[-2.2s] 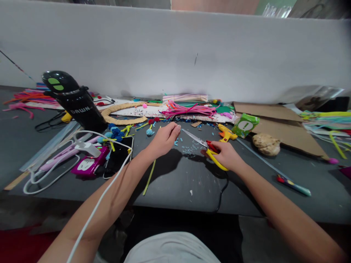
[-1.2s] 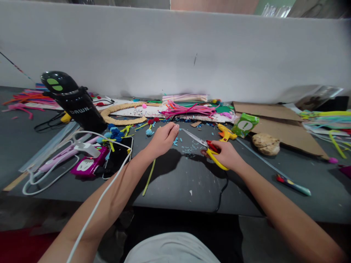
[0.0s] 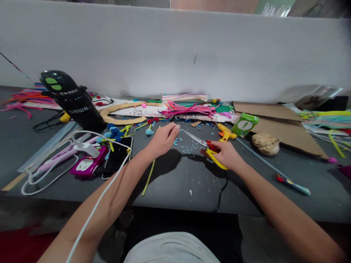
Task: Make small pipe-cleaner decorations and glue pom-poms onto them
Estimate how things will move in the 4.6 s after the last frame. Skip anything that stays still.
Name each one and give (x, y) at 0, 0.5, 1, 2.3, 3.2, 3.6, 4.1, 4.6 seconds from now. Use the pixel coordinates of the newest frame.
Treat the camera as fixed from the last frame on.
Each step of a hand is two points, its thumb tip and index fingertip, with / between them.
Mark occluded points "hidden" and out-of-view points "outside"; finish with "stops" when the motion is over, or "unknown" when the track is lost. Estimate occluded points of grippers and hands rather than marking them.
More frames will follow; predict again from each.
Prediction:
left hand: (180, 128)/(176, 137) (180, 128)/(176, 137) (180, 128)/(176, 137) (179, 128)/(175, 138) (179, 127)/(175, 138) (179, 127)/(175, 140) (180, 127)/(175, 138) (167, 133)/(162, 139)

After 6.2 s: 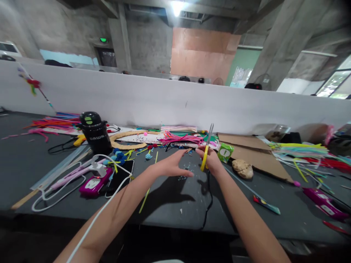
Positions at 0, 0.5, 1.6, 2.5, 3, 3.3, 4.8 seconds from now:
scissors with red and yellow handles: (207, 147) (189, 149) (175, 137) (158, 140) (135, 136) (134, 152) (135, 154)
long yellow-green pipe cleaner: (150, 184) (150, 184) (150, 184) (150, 184) (150, 184) (150, 184) (160, 181)
left hand: (189, 175)/(191, 151) (195, 165)/(190, 148) (175, 145)/(177, 140) (158, 141)/(162, 140) (137, 138)/(139, 136) (133, 153)/(134, 153) (133, 158)/(130, 154)
right hand: (196, 151)/(199, 149) (183, 151)/(183, 151) (197, 149)/(204, 145) (187, 153)/(194, 153) (182, 156)/(189, 157) (160, 177)/(159, 169) (161, 186)/(157, 183)

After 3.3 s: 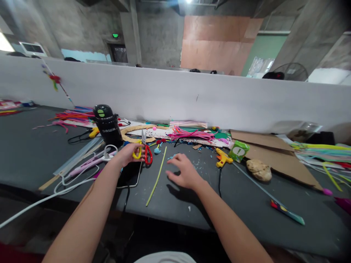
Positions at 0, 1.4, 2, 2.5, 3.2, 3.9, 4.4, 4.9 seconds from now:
scissors with red and yellow handles: (144, 145) (145, 148) (146, 148) (142, 150) (142, 150) (146, 147) (147, 145) (156, 175)
long yellow-green pipe cleaner: (159, 174) (169, 175) (169, 172) (183, 151) (198, 160) (193, 166) (192, 168) (192, 169)
left hand: (143, 146)/(144, 146) (143, 151)/(140, 147) (150, 153)/(148, 149) (186, 141)/(185, 142) (172, 151)/(169, 152) unknown
right hand: (169, 172)/(169, 164) (170, 180)/(166, 178) (171, 175)/(168, 173) (182, 161)/(184, 158) (202, 147)/(199, 153) (196, 152)/(194, 158) (195, 154)/(193, 160) (193, 155)/(192, 161)

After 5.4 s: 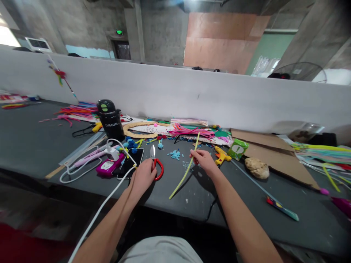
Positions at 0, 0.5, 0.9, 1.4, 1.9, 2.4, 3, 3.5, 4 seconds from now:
long yellow-green pipe cleaner: (190, 165) (190, 166) (191, 166) (179, 167) (168, 166) (166, 170) (159, 174) stops
left hand: (154, 169)/(153, 170) (179, 152)/(178, 156) (196, 145)/(194, 143) (192, 146)/(190, 145) (182, 142)/(181, 139) (184, 150)/(183, 150) (181, 154)/(178, 153) stops
right hand: (191, 151)/(191, 158) (191, 150)/(190, 158) (189, 153)/(188, 162) (201, 148)/(199, 150) (208, 149)/(208, 147) (199, 153)/(198, 154) (214, 164)/(214, 165) (214, 167)/(213, 168) (215, 167)/(214, 167)

